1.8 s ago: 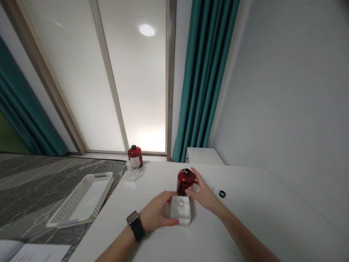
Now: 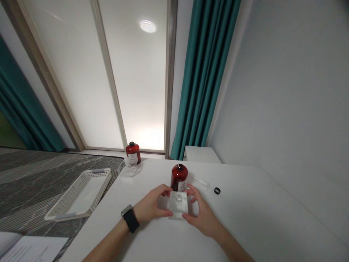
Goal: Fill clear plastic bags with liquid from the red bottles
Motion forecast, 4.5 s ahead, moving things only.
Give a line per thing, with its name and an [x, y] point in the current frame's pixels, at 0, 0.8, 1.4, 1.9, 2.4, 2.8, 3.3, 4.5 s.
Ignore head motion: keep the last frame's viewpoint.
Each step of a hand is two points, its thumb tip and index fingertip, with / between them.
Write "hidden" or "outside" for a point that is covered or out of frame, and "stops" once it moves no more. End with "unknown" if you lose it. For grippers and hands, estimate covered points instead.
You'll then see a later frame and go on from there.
black bottle cap: [217, 191] [217, 191] [217, 191] [217, 189] [215, 183] [209, 186] [206, 187] [198, 182]
left hand: [171, 216]/[173, 194] [171, 213]/[174, 194] [170, 211]/[175, 193] [170, 210]/[175, 193] [171, 211]/[175, 193] [171, 212]/[175, 194] [170, 203]/[174, 192] [180, 177]/[178, 164]
right hand: [186, 216]/[187, 185] [192, 219]/[186, 189] [217, 193]/[215, 180] [216, 193]/[214, 185] [214, 184]/[213, 182] [211, 182]/[209, 182] [208, 183]/[208, 190] [200, 182]/[201, 182]

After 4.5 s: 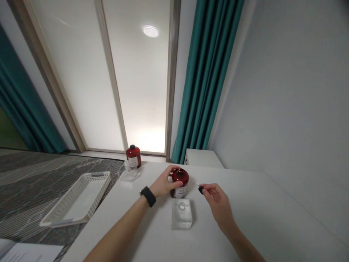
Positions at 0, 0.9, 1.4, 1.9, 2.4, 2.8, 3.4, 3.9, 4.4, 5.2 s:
black bottle cap: [201, 189] [182, 167] [181, 167] [181, 169] stops
right hand: [203, 189]/[204, 189] [184, 169]/[183, 169] [183, 170]/[181, 171] [184, 171]/[179, 171] [189, 169]/[182, 166] [189, 168]/[184, 164] [183, 171]/[179, 167] [184, 171]/[179, 168] [184, 172]/[182, 169] [185, 172]/[181, 170]

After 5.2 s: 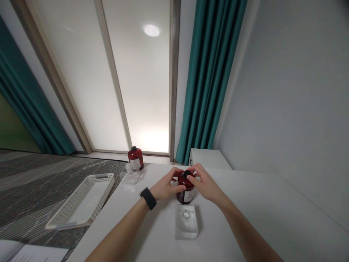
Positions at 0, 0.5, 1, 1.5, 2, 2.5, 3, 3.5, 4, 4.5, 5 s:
red bottle with white label: [185, 188] [185, 188] [186, 187] [183, 182] stops
black bottle cap: [187, 173] [187, 173] [187, 173] [184, 168] stops
white pump top with tube: hidden hidden hidden hidden hidden [220, 194] [218, 194] [223, 185] [211, 199] [205, 203] [190, 211]
left hand: [186, 188]/[185, 175] [186, 188]/[186, 174] [183, 185]/[183, 171] [174, 187]/[175, 183] [182, 239]/[182, 198] [180, 238]/[184, 208] [180, 237]/[185, 209] [180, 238]/[184, 209] stops
right hand: [189, 176]/[185, 174] [188, 175]/[184, 173] [189, 192]/[186, 174] [184, 186]/[184, 170] [198, 188]/[198, 173] [217, 200]/[219, 189] [220, 198]/[220, 196] [226, 188]/[227, 187] [215, 199]/[214, 195] [211, 204]/[207, 198] [193, 216]/[179, 211]

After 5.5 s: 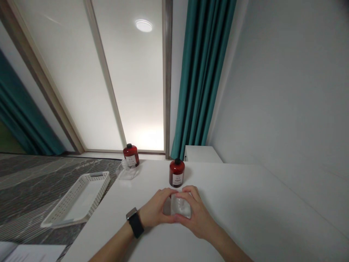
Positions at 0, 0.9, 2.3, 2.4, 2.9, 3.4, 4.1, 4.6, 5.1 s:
right hand: [178, 214]/[175, 198] [184, 205]/[183, 187] [189, 211]/[181, 184] [191, 211]/[182, 184] [183, 203]/[186, 179] [186, 204]/[186, 179] [184, 204]/[185, 181] [183, 204]/[184, 181] [183, 202]/[180, 194]

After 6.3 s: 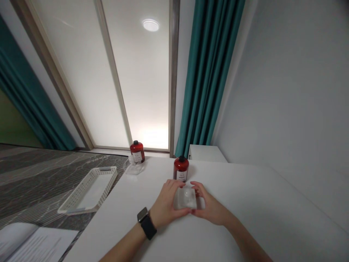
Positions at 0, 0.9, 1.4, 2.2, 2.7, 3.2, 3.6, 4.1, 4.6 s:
clear square container: [187, 198] [188, 199] [187, 199] [195, 195] [233, 188] [251, 181] [254, 175] [266, 169] [265, 165]
white pump top with tube: [187, 192] [187, 191] [187, 191] [195, 190] [234, 183] [253, 177] [256, 171] [268, 165] [268, 162]
left hand: [189, 209]/[187, 187] [190, 195]/[187, 192] [191, 197]/[189, 191] [190, 207]/[191, 185] [228, 198]/[227, 179] [246, 190]/[244, 174] [250, 183]/[247, 169] [262, 174]/[259, 164] [263, 172]/[257, 159]
right hand: [193, 213]/[191, 184] [191, 212]/[189, 185] [191, 212]/[189, 186] [201, 208]/[198, 184] [238, 199]/[235, 180] [266, 184]/[258, 178] [280, 183]/[276, 180] [287, 184]/[283, 181] [286, 186]/[283, 182]

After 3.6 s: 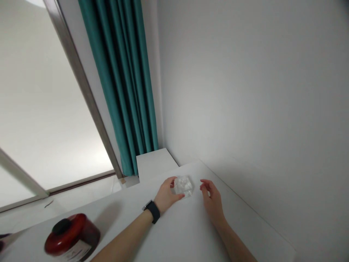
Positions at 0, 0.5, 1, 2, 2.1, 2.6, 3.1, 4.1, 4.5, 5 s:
clear square container: [183, 186] [195, 169] [195, 163] [198, 160] stops
white pump top with tube: [183, 181] [195, 165] [196, 159] [199, 157] stops
left hand: [182, 196]/[178, 180] [194, 175]/[190, 165] [196, 170]/[190, 158] [197, 168]/[192, 159] [197, 168]/[192, 159] [197, 170]/[192, 158] [191, 176]/[190, 176] [142, 216]/[146, 223] outside outside
right hand: [202, 185]/[200, 182] [208, 182]/[206, 178] [208, 182]/[207, 178] [207, 183]/[207, 178] [207, 183]/[207, 178] [207, 183]/[207, 178] [208, 183]/[207, 177] [172, 197]/[171, 187] [118, 223]/[119, 207] [98, 254]/[96, 238]

